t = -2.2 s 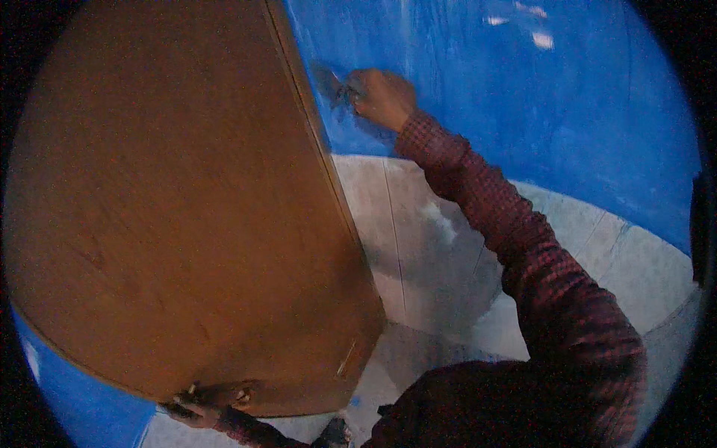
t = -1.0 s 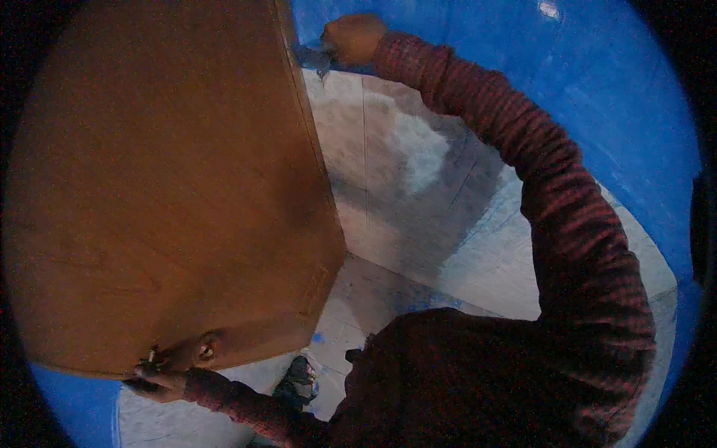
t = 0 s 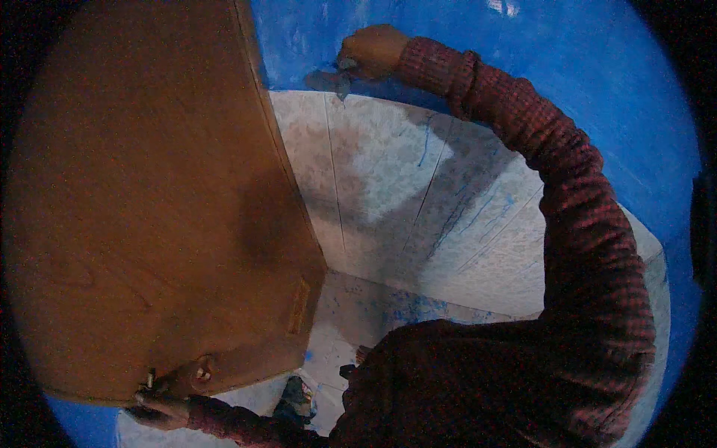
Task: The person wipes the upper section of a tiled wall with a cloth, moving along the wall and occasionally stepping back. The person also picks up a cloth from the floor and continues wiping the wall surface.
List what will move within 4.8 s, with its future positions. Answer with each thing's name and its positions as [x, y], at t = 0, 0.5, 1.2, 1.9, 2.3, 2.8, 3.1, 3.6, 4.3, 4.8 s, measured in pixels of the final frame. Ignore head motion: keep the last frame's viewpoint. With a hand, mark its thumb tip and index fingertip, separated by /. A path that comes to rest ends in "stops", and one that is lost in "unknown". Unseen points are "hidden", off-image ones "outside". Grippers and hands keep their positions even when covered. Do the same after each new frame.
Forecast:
blue paintbrush with grey rag around its handle: [334, 78] [335, 77] [310, 68] [397, 54] [474, 50] [616, 95] [621, 195] [624, 216] [639, 233] [347, 357]
brown wooden door: [157, 213] [150, 216] [139, 218] [134, 195] [124, 183] [117, 183] [169, 209] [368, 147] [346, 192] hidden
left hand: [136, 393]/[124, 398] [120, 384]/[110, 384] [116, 391]/[108, 387] [120, 366]/[106, 364] [126, 371]/[114, 370] [161, 388]/[144, 382] [217, 374]/[193, 359] [447, 305]/[422, 287] [466, 301]/[471, 266] [347, 408]/[334, 402]
right hand: [354, 72]/[353, 65] [356, 70]/[350, 62] [335, 61]/[330, 54] [423, 42]/[429, 36] [500, 42]/[505, 32] [641, 153]/[639, 128] [626, 257]/[626, 228] [624, 252]/[615, 236] [630, 279]/[629, 245] [411, 370]/[387, 347]

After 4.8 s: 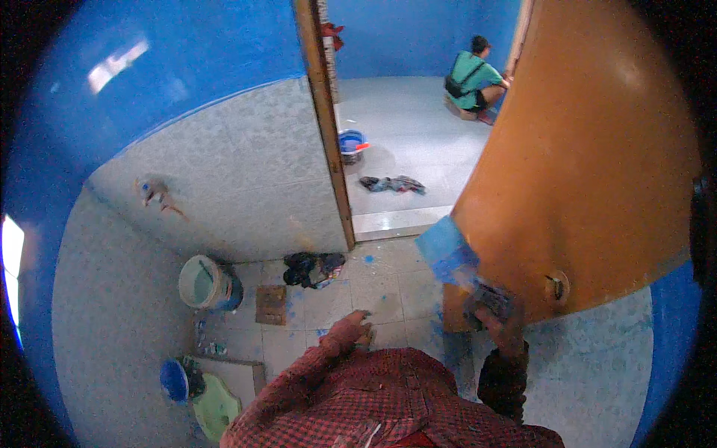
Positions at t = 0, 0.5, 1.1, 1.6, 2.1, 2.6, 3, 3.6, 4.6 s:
blue paintbrush with grey rag around its handle: [462, 269] [354, 258] [264, 187] [143, 110] [108, 128] [104, 143] [110, 142] [111, 135] [136, 124]
left hand: [370, 326]/[367, 316] [325, 354]/[321, 349] [272, 346]/[269, 343] [288, 377]/[286, 376] [308, 387]/[313, 385] [268, 390]/[275, 386] [261, 386]/[264, 383] [255, 371]/[256, 370] [254, 368]/[255, 367]
right hand: [477, 310]/[480, 288] [392, 284]/[384, 261] [292, 192]/[287, 176] [154, 98]/[151, 92] [112, 124]/[113, 116] [105, 134]/[104, 130] [115, 132]/[114, 130] [117, 121]/[117, 119] [140, 113]/[143, 107]

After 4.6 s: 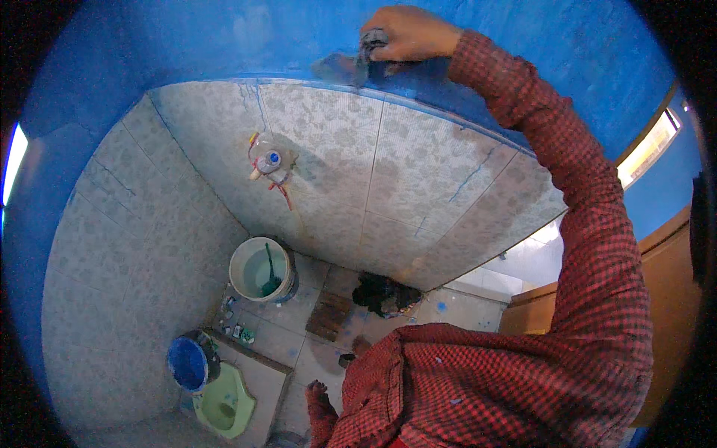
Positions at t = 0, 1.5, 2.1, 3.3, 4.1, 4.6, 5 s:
blue paintbrush with grey rag around its handle: [353, 66] [432, 80] [475, 107] [489, 123] [515, 132] [520, 133] [572, 167]
left hand: [316, 380]/[314, 377] [319, 368]/[317, 364] [315, 365]/[314, 361] [312, 342]/[309, 337] [306, 365]/[305, 362] [260, 311]/[264, 311] [285, 327]/[283, 322]
right hand: [377, 54]/[381, 48] [476, 81]/[472, 73] [500, 100]/[499, 91] [522, 125]/[519, 110] [546, 136]/[541, 116] [552, 138]/[550, 127] [597, 173]/[593, 156]

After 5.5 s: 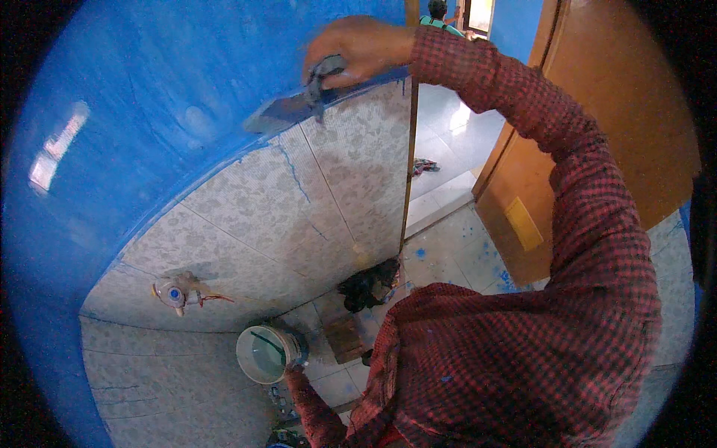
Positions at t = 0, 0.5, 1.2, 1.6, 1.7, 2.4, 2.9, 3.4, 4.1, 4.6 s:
blue paintbrush with grey rag around its handle: [291, 109] [335, 91] [386, 68] [396, 68] [399, 68] [415, 68] [418, 258] [410, 329] [392, 352] [389, 373]
left hand: [295, 363]/[292, 359] [327, 377]/[324, 374] [371, 372]/[362, 367] [398, 388]/[390, 384] [400, 391]/[393, 388] [391, 358]/[386, 354] [443, 295]/[436, 294] [425, 330]/[428, 321] [409, 343]/[405, 352] [393, 371]/[399, 368]
right hand: [330, 80]/[313, 73] [380, 73]/[363, 57] [416, 53]/[401, 39] [459, 49]/[444, 42] [467, 48]/[453, 39] [450, 58]/[431, 45] [443, 248]/[432, 243] [442, 325]/[419, 317] [411, 306]/[402, 295] [390, 278]/[384, 265]

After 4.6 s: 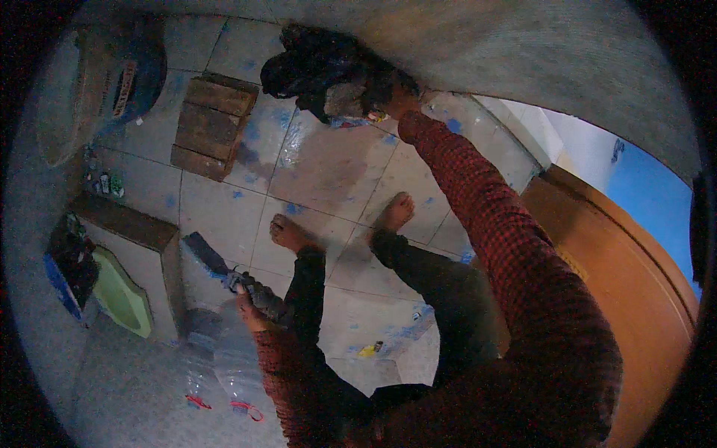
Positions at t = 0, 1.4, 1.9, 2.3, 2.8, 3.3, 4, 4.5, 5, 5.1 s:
blue paintbrush with grey rag around its handle: [227, 276] [236, 245] [264, 240] [180, 279] [170, 222] [207, 387] [275, 418] [319, 431] [193, 349] [172, 320]
patterned grey, blue and red cloth: [628, 108] [628, 108] [628, 108] [628, 108] [628, 108] [628, 108] [564, 49] [601, 90] hidden hidden
left hand: [236, 281]/[250, 275] [243, 264]/[258, 262] [273, 284]/[268, 271] [214, 325]/[212, 317] [208, 317]/[191, 294] [303, 365]/[270, 359] [384, 287]/[353, 294] [364, 340]/[330, 341] [266, 343]/[238, 334] [247, 324]/[220, 310]
right hand: [380, 98]/[396, 74] [373, 129]/[384, 104] [432, 256]/[440, 223] [488, 277]/[498, 254] [558, 236]/[559, 224] [571, 116]/[575, 117] [522, 63]/[528, 56] [556, 101]/[548, 97] [655, 183]/[647, 166] [671, 217]/[663, 200]

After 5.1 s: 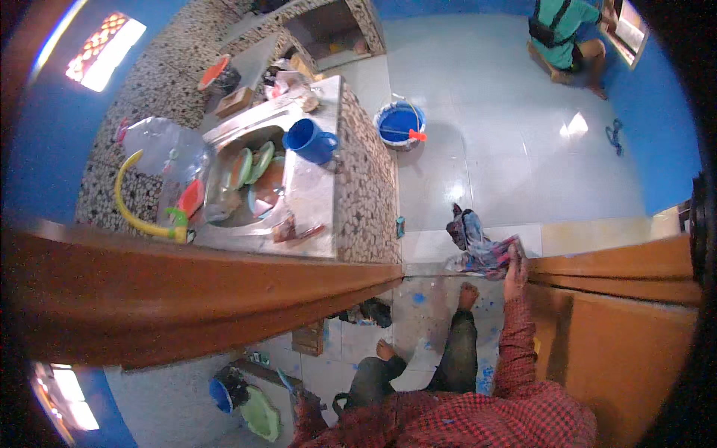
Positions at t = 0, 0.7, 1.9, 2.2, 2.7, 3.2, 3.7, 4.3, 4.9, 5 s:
blue paintbrush with grey rag around its handle: [290, 388] [270, 372] [216, 365] [219, 359] [223, 362] [216, 354] [212, 348] [212, 353] [215, 343] [214, 343]
patterned grey, blue and red cloth: [482, 249] [388, 410] [208, 328] [197, 317] [196, 337] [190, 323] [198, 325] [188, 325] [173, 312] [169, 311]
left hand: [320, 394]/[311, 390] [278, 378]/[285, 377] [225, 375]/[223, 369] [246, 377]/[230, 364] [245, 371]/[231, 361] [230, 357]/[222, 349] [226, 350]/[220, 343] [224, 346]/[220, 341] stops
right hand: [511, 253]/[511, 245] [506, 371]/[462, 373] [189, 324]/[175, 325] [188, 319]/[168, 320] [182, 334]/[160, 331] [176, 326]/[164, 324] [188, 326]/[178, 330] [180, 327]/[173, 331] [164, 313]/[140, 312] [157, 312]/[134, 310]

